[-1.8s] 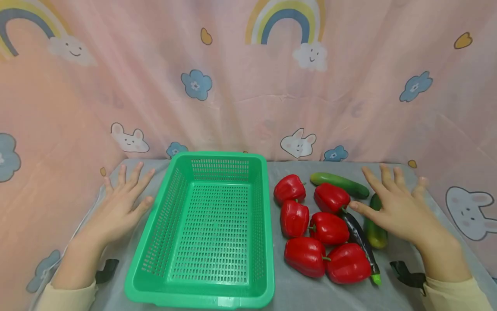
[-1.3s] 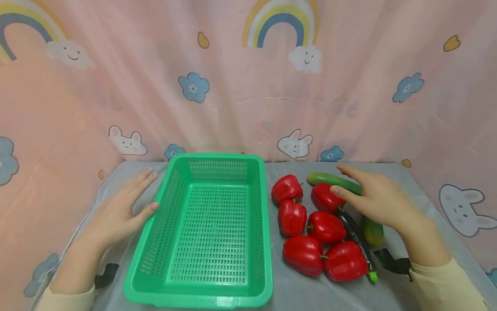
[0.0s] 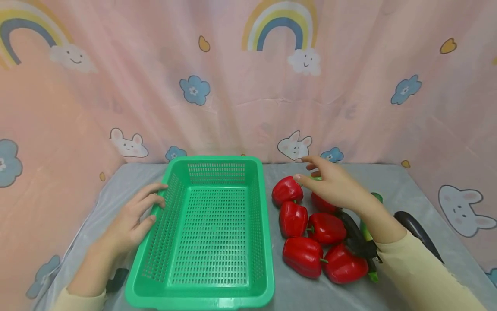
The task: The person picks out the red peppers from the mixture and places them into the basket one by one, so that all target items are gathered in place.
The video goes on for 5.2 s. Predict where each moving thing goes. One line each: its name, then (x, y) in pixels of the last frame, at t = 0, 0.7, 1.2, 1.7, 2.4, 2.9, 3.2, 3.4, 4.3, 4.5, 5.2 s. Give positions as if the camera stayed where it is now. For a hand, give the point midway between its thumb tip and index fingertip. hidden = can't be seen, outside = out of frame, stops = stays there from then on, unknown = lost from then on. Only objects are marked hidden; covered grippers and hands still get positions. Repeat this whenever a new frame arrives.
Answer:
red bell pepper: (287, 191) (287, 191) (285, 188) (284, 186) (284, 181) (286, 173) (286, 168) (283, 165) (256, 158) (251, 158) (225, 153)
right hand: (307, 169) (296, 180) (290, 180) (289, 181) (289, 176) (293, 167) (292, 163) (289, 162) (262, 155) (257, 155) (231, 150)

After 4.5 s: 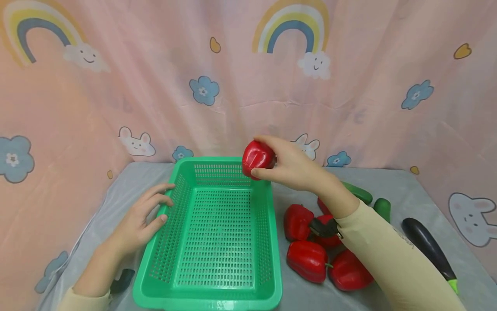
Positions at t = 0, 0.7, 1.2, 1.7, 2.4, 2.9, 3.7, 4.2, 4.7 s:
red bell pepper: (259, 159) (234, 154) (219, 152) (208, 156) (200, 166) (195, 174) (200, 187) (202, 191) (200, 191)
right hand: (265, 157) (239, 151) (225, 149) (215, 153) (207, 164) (202, 172) (206, 185) (207, 189) (207, 190)

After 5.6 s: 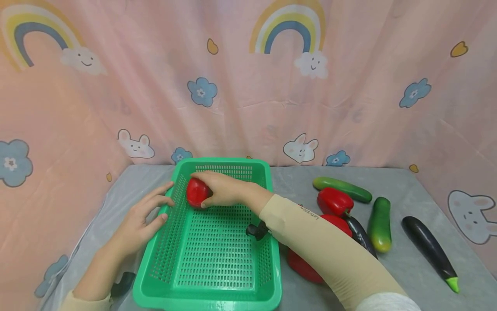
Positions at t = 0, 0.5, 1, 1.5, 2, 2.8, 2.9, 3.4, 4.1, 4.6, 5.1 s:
right hand: (207, 190) (208, 190) (209, 190) (208, 190) (203, 183) (198, 182) (201, 181) (212, 177) (242, 176) (267, 176) (304, 173)

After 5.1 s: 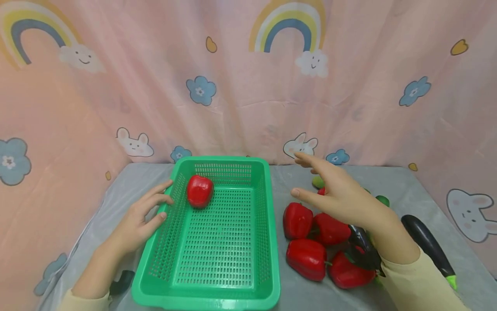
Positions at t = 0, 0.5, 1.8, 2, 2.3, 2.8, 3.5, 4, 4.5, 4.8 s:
right hand: (303, 172) (330, 172) (345, 186) (343, 190) (340, 195) (336, 198) (336, 198) (336, 196) (338, 193) (339, 190)

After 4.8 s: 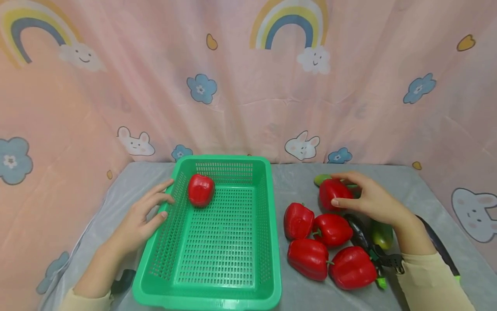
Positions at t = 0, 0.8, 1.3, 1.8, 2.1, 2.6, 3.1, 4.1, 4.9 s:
red bell pepper: (336, 194) (337, 190) (335, 187) (332, 182) (327, 179) (315, 173) (305, 170) (279, 163) (257, 158)
right hand: (341, 189) (343, 184) (341, 181) (337, 176) (331, 173) (318, 169) (308, 165) (281, 160) (257, 155)

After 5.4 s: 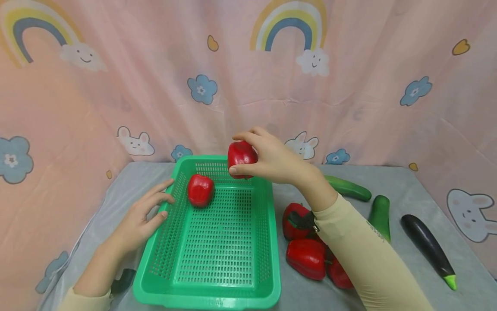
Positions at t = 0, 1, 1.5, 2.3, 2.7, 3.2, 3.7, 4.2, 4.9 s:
red bell pepper: (242, 160) (223, 163) (218, 171) (222, 179) (224, 184) (223, 187) stops
right hand: (242, 155) (224, 158) (220, 165) (224, 172) (225, 177) (225, 181) stops

